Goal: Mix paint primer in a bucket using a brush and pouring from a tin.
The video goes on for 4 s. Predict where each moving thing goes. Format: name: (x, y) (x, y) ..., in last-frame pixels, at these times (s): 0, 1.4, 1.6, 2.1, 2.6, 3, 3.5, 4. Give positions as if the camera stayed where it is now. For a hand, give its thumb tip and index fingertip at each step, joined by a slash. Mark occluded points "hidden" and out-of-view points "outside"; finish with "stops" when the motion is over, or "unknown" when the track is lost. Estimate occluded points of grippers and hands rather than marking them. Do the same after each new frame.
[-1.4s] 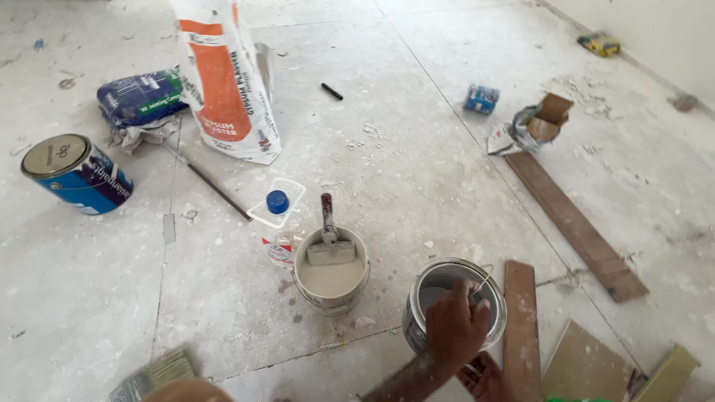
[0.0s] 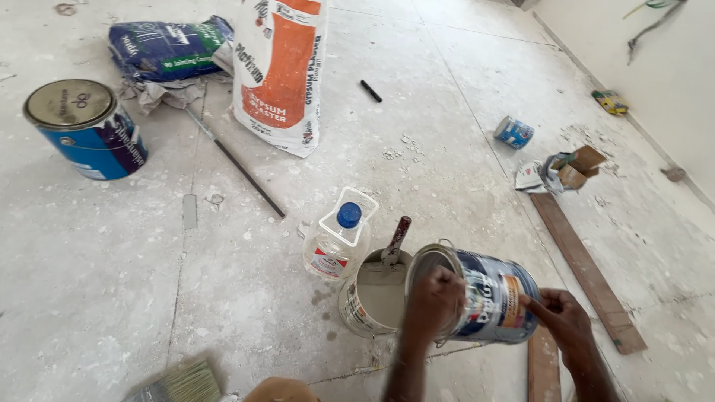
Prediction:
blue Dulux cement primer tin: (474, 296) (480, 287) (476, 286) (467, 284) (456, 280) (454, 275) (461, 275) (454, 274)
left hand: (461, 281)/(460, 290) (428, 266)/(422, 264) (421, 264)/(417, 263) (410, 265)/(404, 264) (399, 267)/(388, 252) (397, 264)/(383, 241) (399, 261)/(386, 240) (399, 266)/(385, 249)
right hand: (525, 298)/(538, 298) (515, 283)/(537, 276) (511, 280)/(532, 274) (507, 278)/(522, 271) (500, 277)/(509, 262) (501, 266)/(505, 248) (513, 259)/(512, 250) (501, 262)/(507, 244)

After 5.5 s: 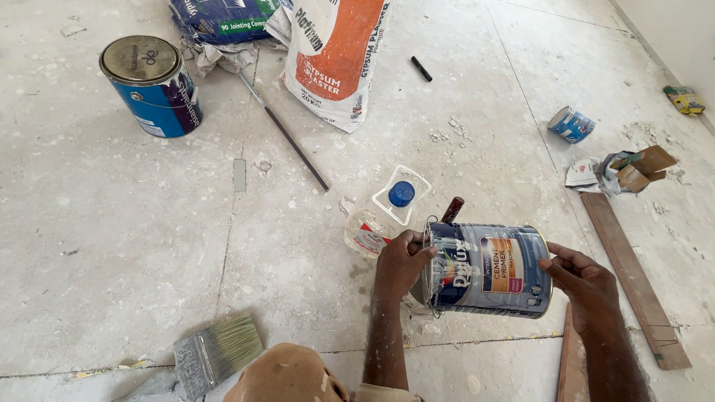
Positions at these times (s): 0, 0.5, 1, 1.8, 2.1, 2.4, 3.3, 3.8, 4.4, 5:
blue Dulux cement primer tin: (488, 270) (488, 269) (506, 270) (493, 272) (490, 277) (492, 276) (491, 273) (480, 270) (499, 276) (493, 269)
left hand: (435, 251)/(424, 243) (435, 252)/(426, 241) (546, 308)/(524, 268) (643, 367)/(625, 333) (626, 360)/(607, 360) (618, 364)/(604, 357) (634, 367)/(606, 367) (576, 314)/(587, 297) (477, 252)/(478, 240) (460, 245)/(466, 238)
right hand: (545, 264)/(549, 249) (546, 266)/(550, 251) (591, 284)/(588, 275) (582, 281)/(562, 269) (557, 267)/(545, 260) (560, 267)/(552, 260) (554, 261)/(543, 253) (556, 269)/(549, 259) (560, 271)/(555, 255) (550, 272)/(553, 250)

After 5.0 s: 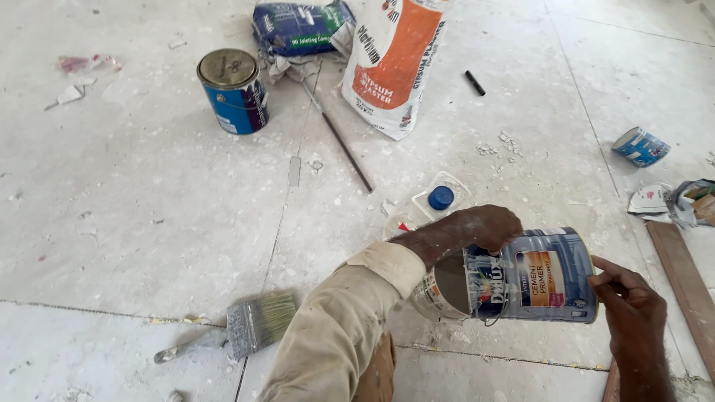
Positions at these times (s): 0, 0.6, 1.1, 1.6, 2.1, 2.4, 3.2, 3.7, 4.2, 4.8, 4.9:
blue Dulux cement primer tin: (530, 276) (515, 272) (508, 284) (509, 270) (505, 268) (499, 264) (490, 258) (514, 270) (522, 278) (521, 280) (525, 283)
left hand: (495, 249)/(503, 242) (496, 252)/(512, 236) (502, 264)/(573, 256) (506, 263)/(558, 238) (505, 260)/(525, 229) (412, 268)/(410, 263) (425, 310)/(424, 291) (429, 308)/(430, 294) (433, 309)/(436, 301) stops
right hand: (591, 283)/(597, 261) (577, 269)/(582, 252) (567, 265)/(564, 252) (520, 270)/(581, 245) (495, 273)/(553, 237) (494, 274)/(548, 240) (487, 265)/(528, 242) (536, 280)/(570, 267) (563, 285)/(578, 275) (570, 289)/(566, 292) (585, 295)/(581, 299)

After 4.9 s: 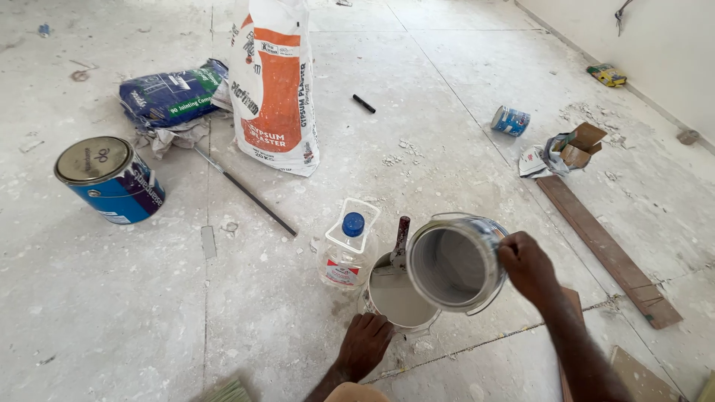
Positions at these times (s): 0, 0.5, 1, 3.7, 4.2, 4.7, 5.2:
blue Dulux cement primer tin: (456, 264) (474, 268) (546, 295) hidden outside outside outside
small white paint bucket with brush: (402, 294) (402, 299) (419, 289) hidden outside outside outside
left hand: (393, 335)/(389, 329) (391, 340)/(387, 335) (392, 289)/(390, 285) unknown
right hand: (505, 250)/(505, 254) (528, 255)/(524, 262) (615, 288)/(608, 294) unknown

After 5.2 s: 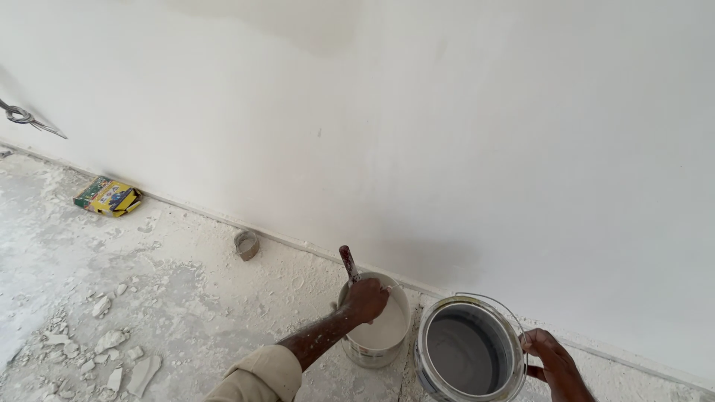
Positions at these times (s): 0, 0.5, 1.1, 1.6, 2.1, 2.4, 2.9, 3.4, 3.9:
blue Dulux cement primer tin: (469, 352) (488, 344) (458, 311) (457, 315) (447, 304) (439, 301) (444, 299) (431, 282) (419, 276)
small white paint bucket with brush: (374, 322) (373, 340) stops
left hand: (389, 288)/(378, 303) (416, 381)/(398, 375) (403, 384)/(406, 386) (390, 358)/(389, 363) (399, 296)/(405, 273) (388, 298)/(389, 280) (384, 311)/(387, 285) (389, 329)/(382, 295) (387, 323)/(379, 301)
right hand: (531, 333)/(526, 345) (547, 325)/(540, 338) (504, 285)/(512, 303) (465, 299)/(468, 299) (404, 307)/(409, 292) (404, 322)/(407, 296) (505, 292)/(507, 272) (492, 265)/(487, 246) (465, 244)/(459, 234)

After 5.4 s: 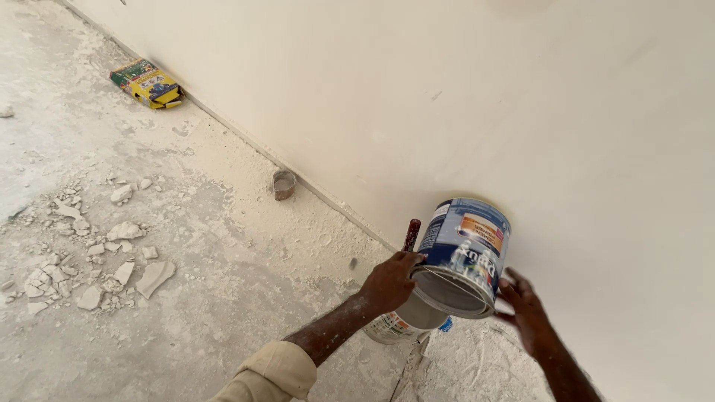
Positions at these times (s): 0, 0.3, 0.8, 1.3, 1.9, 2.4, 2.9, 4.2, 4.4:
blue Dulux cement primer tin: (463, 257) (463, 264) (463, 268) (490, 262) (534, 254) (545, 255) (545, 252) (556, 234) (581, 225)
left hand: (412, 282)/(419, 260) (410, 273)/(411, 260) (428, 289)/(407, 253) (446, 301)/(427, 249) (480, 314)/(458, 243) (488, 319)/(463, 247) (487, 315)/(461, 245) (489, 291)/(464, 226) (518, 290)/(489, 218)
right hand: (505, 280)/(508, 273) (493, 294)/(486, 283) (480, 312)/(482, 285) (500, 320)/(506, 279) (535, 319)/(534, 284) (547, 323)/(547, 282) (550, 319)/(550, 282) (566, 304)/(568, 267) (585, 306)/(579, 252)

